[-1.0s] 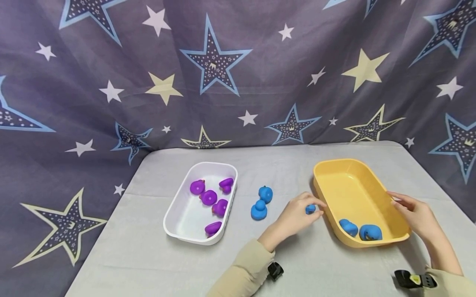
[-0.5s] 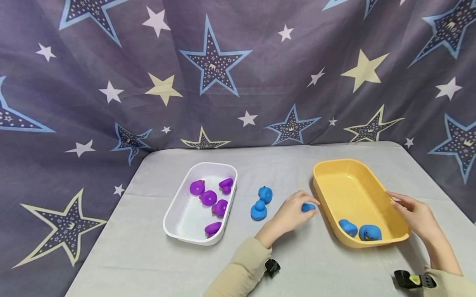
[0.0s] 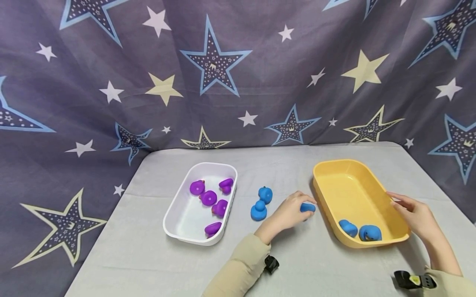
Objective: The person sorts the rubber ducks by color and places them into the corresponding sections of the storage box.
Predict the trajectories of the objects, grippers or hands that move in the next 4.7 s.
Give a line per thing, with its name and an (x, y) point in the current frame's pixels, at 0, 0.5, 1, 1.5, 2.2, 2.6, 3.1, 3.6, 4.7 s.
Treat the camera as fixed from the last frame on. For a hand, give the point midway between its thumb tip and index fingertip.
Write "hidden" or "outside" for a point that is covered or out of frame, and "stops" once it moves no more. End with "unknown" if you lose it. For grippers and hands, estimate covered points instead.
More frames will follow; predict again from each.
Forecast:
blue rubber duck: (306, 210) (306, 210) (306, 210) (305, 211) (305, 210) (304, 205) (306, 201) (313, 196) (332, 196)
left hand: (309, 206) (308, 207) (306, 207) (305, 207) (303, 204) (303, 200) (303, 196) (309, 191) (328, 193)

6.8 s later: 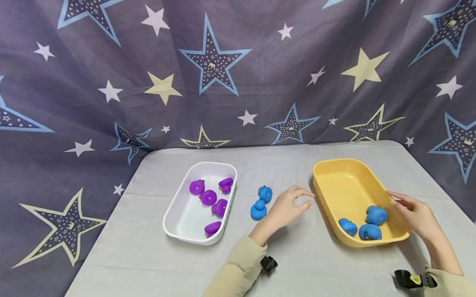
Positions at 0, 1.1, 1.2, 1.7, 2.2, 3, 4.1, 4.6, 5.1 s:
blue rubber duck: (259, 210) (259, 210) (259, 210) (259, 210) (259, 210) (260, 210) (262, 208) (275, 202) (289, 198)
left hand: (308, 198) (274, 198) (272, 199) (266, 201) (262, 205) (261, 209) (262, 208) (275, 201) (289, 196)

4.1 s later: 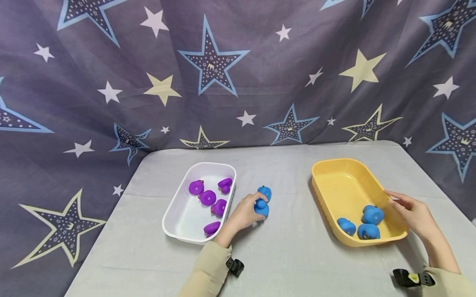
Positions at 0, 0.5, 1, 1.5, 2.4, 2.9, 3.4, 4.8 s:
blue rubber duck: (261, 208) (274, 201) (288, 198) (303, 197) (325, 198) (333, 198) (339, 197) (355, 195)
left hand: (261, 208) (274, 201) (288, 196) (303, 196) (325, 197) (333, 196) (337, 195) (301, 188)

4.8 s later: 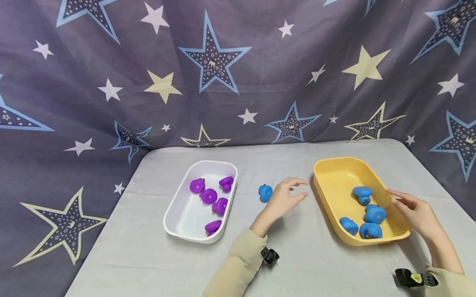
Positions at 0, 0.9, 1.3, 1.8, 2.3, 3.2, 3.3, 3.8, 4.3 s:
blue rubber duck: (266, 193) (266, 193) (266, 193) (266, 193) (266, 192) (267, 191) (267, 191) (269, 192) (277, 190)
left hand: (303, 187) (276, 183) (271, 185) (266, 187) (264, 189) (265, 188) (265, 189) (268, 191) (275, 189)

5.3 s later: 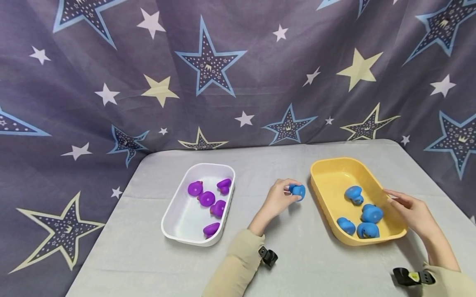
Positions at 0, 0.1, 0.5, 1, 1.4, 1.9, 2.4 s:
blue rubber duck: (297, 191) (300, 191) (312, 190) (327, 195) (334, 196) (339, 199) (342, 207)
left hand: (296, 190) (298, 190) (310, 190) (326, 195) (332, 196) stops

